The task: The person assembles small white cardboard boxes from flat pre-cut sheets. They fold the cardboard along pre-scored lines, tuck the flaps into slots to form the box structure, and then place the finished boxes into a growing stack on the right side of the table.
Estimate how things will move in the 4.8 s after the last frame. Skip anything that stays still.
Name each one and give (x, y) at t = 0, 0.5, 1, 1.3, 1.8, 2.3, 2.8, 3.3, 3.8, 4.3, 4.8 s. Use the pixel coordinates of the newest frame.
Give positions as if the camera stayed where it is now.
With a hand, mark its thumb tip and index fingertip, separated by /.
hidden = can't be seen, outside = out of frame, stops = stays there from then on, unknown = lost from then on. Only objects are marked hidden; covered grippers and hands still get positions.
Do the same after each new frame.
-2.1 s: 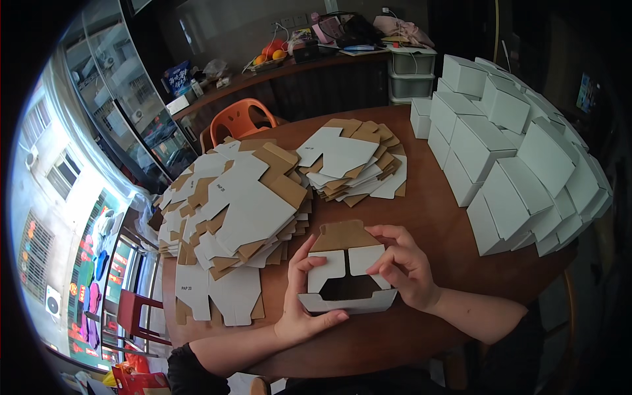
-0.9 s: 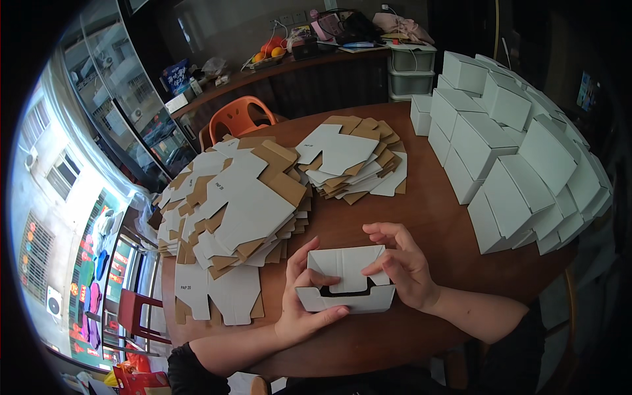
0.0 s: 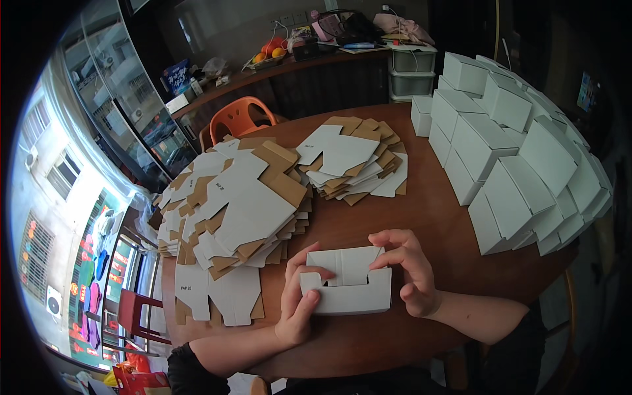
left hand: (314, 296)/(330, 274) (307, 289)/(329, 273) (311, 289)/(324, 253) (313, 293)/(338, 292) (315, 292)/(332, 298) (318, 296)/(333, 292) (328, 297)/(337, 291) (326, 296)/(336, 291) (299, 290)/(291, 246) (317, 299)/(309, 279) (334, 300)/(322, 260)
right hand: (396, 295)/(376, 266) (379, 272)/(378, 237) (377, 270)/(374, 232) (372, 274)/(367, 237) (357, 314)/(342, 300) (360, 308)/(346, 304) (360, 305)/(343, 305) (357, 306)/(341, 306) (386, 271)/(369, 231) (374, 288)/(392, 252) (367, 298)/(370, 277)

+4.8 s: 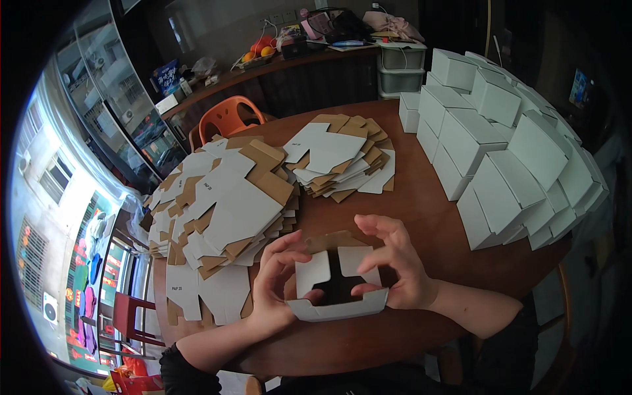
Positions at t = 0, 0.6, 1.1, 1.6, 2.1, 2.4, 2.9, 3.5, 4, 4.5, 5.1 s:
small white cardboard box: (337, 281) (327, 279) (329, 277) (332, 277) (337, 273) (335, 268) (333, 264) (338, 266) (343, 269) stops
left hand: (322, 297)/(309, 258) (284, 280)/(285, 253) (290, 304)/(284, 260) (299, 290)/(283, 260) (294, 275)/(276, 244) (339, 322)/(336, 294) (336, 306)/(347, 292) (336, 312)/(349, 294) (305, 299)/(310, 261) (328, 305)/(333, 268) (327, 309)/(332, 273)
right hand: (355, 294)/(357, 274) (366, 294)/(371, 285) (370, 300)/(374, 269) (372, 275)/(367, 269) (373, 269)/(360, 239) (379, 257)/(359, 234) (373, 245)/(361, 213) (364, 249)/(367, 199) (366, 251)/(355, 210) (367, 249)/(355, 214) (366, 246)/(355, 223)

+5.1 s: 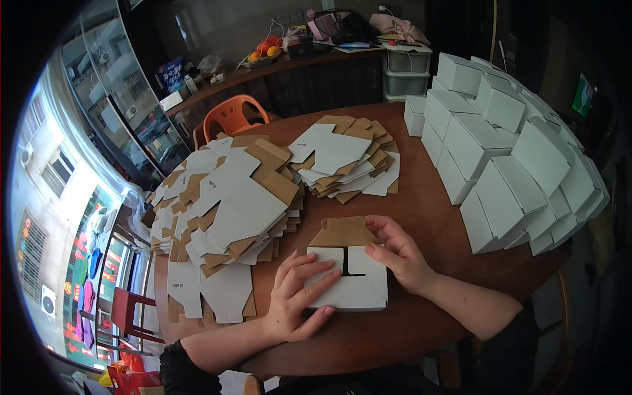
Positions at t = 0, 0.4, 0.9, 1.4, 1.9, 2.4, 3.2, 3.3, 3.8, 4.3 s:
small white cardboard box: (347, 274) (347, 279) (346, 279) (345, 280) (344, 279) (341, 278) (307, 245) (317, 248) (332, 270) (332, 269)
left hand: (329, 309)/(336, 274) (333, 308)/(326, 280) (334, 314)/(333, 290) (338, 314)/(336, 291) (340, 313)/(338, 293) (340, 316)/(322, 269) (252, 256)/(291, 234) (265, 271)/(304, 243) (331, 330)/(285, 228) (321, 322)/(294, 234)
right hand: (370, 248)/(359, 224) (373, 259)/(357, 257) (372, 275)/(355, 269) (364, 303)/(354, 286) (367, 309)/(354, 282) (366, 297)/(359, 253) (349, 306)/(360, 227) (347, 304)/(368, 219) (359, 319)/(355, 218) (360, 314)/(350, 222)

